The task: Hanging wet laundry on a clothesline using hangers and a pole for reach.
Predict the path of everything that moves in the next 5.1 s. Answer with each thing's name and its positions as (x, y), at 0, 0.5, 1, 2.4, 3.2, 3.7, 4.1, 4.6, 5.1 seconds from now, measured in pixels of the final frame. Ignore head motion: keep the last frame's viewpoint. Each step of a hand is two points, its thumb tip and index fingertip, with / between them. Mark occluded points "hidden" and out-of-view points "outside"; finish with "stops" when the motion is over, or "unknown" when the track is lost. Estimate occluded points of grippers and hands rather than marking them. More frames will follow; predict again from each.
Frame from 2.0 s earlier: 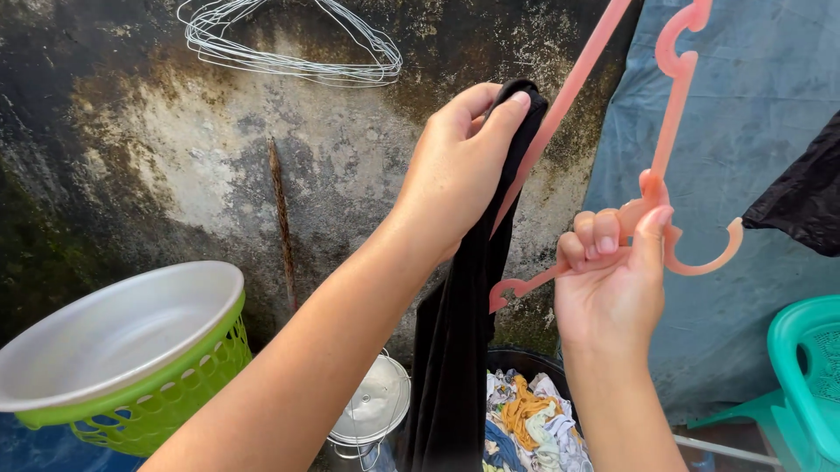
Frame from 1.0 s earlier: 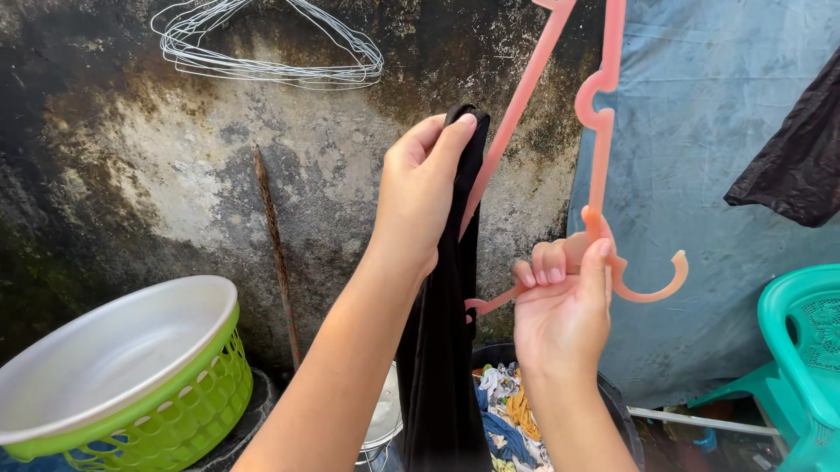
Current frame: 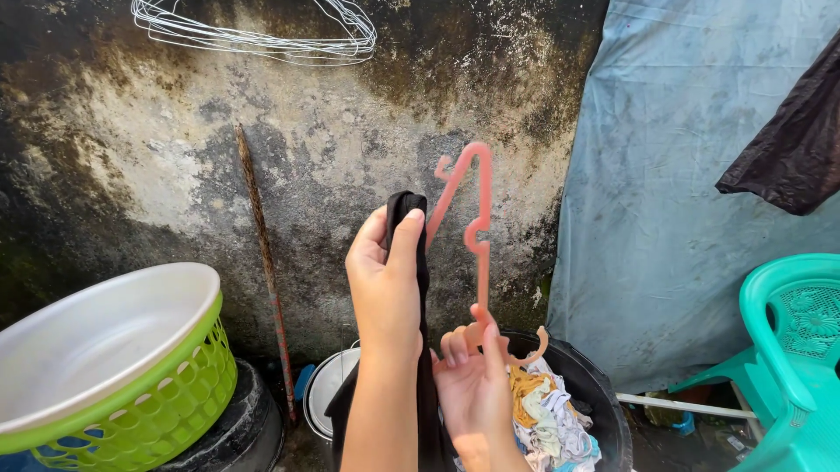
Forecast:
black T-shirt: (423, 367) (466, 391) (504, 409) (576, 418) (579, 443) (549, 446) outside outside outside
pink plastic hanger: (482, 328) (561, 329) (579, 341) (747, 402) (661, 412) (617, 397) (608, 385) (586, 342) (543, 338)
left hand: (412, 213)/(419, 204) (360, 245)/(366, 240) (397, 253)/(400, 249) (488, 267)/(477, 266) (567, 297)/(551, 308) (483, 292)/(469, 301) (511, 392)/(488, 392) outside outside
right hand: (501, 322)/(480, 305) (576, 332)/(550, 325) (589, 339)/(565, 340) (762, 403)/(733, 399) (661, 413)/(644, 421) (610, 425)/(622, 432) (613, 377)/(597, 385) (587, 328)/(572, 338) (552, 319)/(533, 336)

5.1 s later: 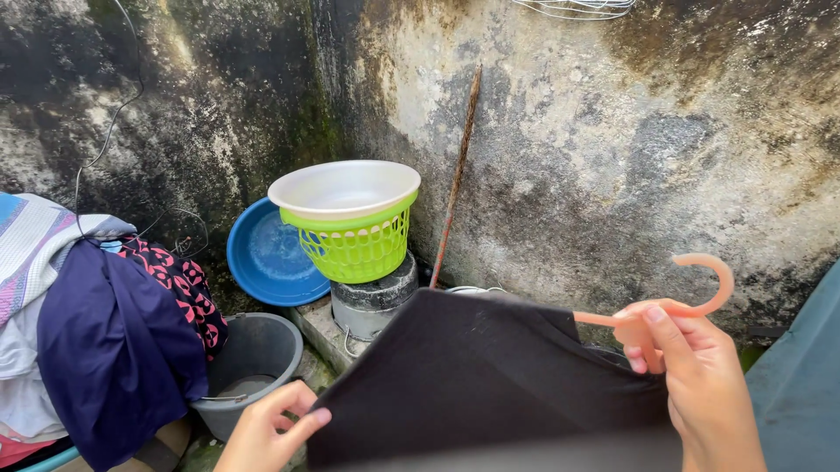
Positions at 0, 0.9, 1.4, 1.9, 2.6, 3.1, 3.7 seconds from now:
black T-shirt: (486, 387) (372, 273) (334, 183) (373, 145) (340, 146) (311, 137) (406, 208)
pink plastic hanger: (633, 324) (391, 177) (358, 108) (367, 83) (349, 60) outside outside
long wooden pole: (457, 181) (457, 181) (457, 181) (474, 133) (464, 79) (391, 115) (490, 238)
left hand: (324, 415)/(314, 405) (372, 181)/(371, 193) (346, 110)/(342, 123) (357, 86)/(352, 97) (339, 63)/(333, 76) outside outside/(493, 13)
right hand: (653, 311)/(625, 318) (411, 166)/(410, 159) (468, 152)/(466, 146) (473, 147)/(489, 158) (489, 99)/(484, 97) (441, 113)/(432, 132) (510, 241)/(504, 250)

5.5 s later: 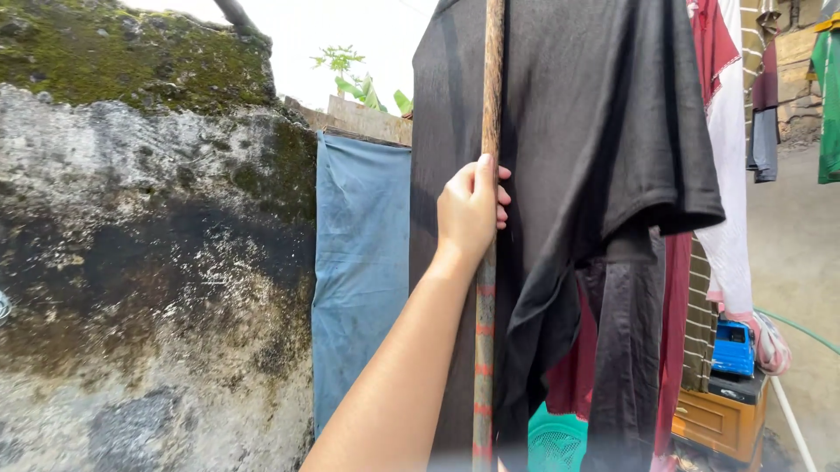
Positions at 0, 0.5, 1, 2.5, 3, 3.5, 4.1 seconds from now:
black T-shirt: (551, 184) (543, 151) (472, 156) hidden hidden hidden hidden
long wooden pole: (487, 249) (500, 215) (478, 226) outside outside outside outside
left hand: (486, 157)/(505, 179) (508, 202)/(488, 164) (483, 240)/(465, 208) outside outside outside outside

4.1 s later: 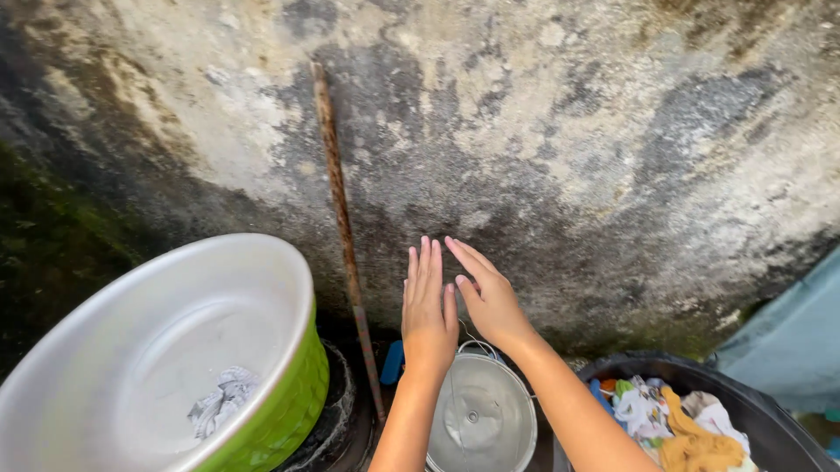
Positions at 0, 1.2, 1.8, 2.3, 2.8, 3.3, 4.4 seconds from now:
dark brown garment: hidden hidden outside outside outside (678, 432) (659, 430)
mustard yellow garment: (696, 443) (696, 443) (696, 443) (696, 443) hidden hidden outside
left hand: (448, 285)/(434, 242) outside/(670, 453) (625, 458)/(672, 442) outside outside/(627, 440) (613, 409)/(605, 397) (662, 466)/(651, 421)
right hand: (459, 279)/(449, 240) outside/(710, 447) outside outside outside outside/(743, 449) outside

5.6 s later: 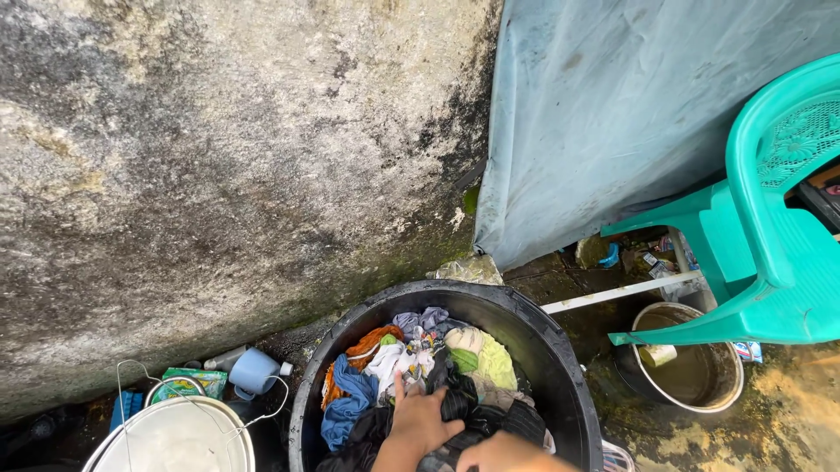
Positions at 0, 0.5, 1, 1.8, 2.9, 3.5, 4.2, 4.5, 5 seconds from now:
orange batik garment: (364, 350) (364, 350) (364, 350) (376, 354) (454, 375) outside hidden hidden hidden
left hand: (464, 430)/(442, 393) (406, 427)/(354, 395) (412, 438)/(390, 414) (379, 370)/(384, 372) (400, 119)/(466, 184) unknown
right hand: outside/(466, 468) (466, 376)/(498, 357) (483, 417)/(473, 400) (464, 377)/(443, 333) (493, 311)/(497, 254) (756, 145)/outside unknown

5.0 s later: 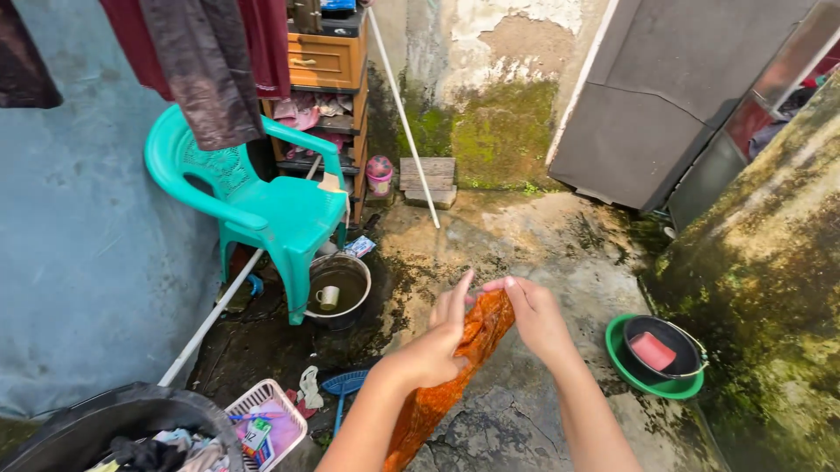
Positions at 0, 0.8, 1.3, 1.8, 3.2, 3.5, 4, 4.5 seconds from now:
orange batik garment: (453, 367) (523, 284) (474, 317) (540, 340) (517, 250) (473, 288) (527, 303) (514, 301)
left hand: (460, 370)/(468, 267) (502, 238)/(517, 231) (470, 293)/(480, 297) (436, 293)/(448, 292) (478, 244)/(523, 256) (489, 253)/(517, 258) (528, 296)/(534, 310) (516, 286)/(532, 306)
right hand: (506, 280)/(489, 282) (514, 254)/(531, 228) (503, 264)/(503, 285) (683, 296)/(662, 325) (468, 275)/(487, 283) (538, 317)/(510, 316) (548, 240)/(541, 238) (545, 253)/(562, 242)

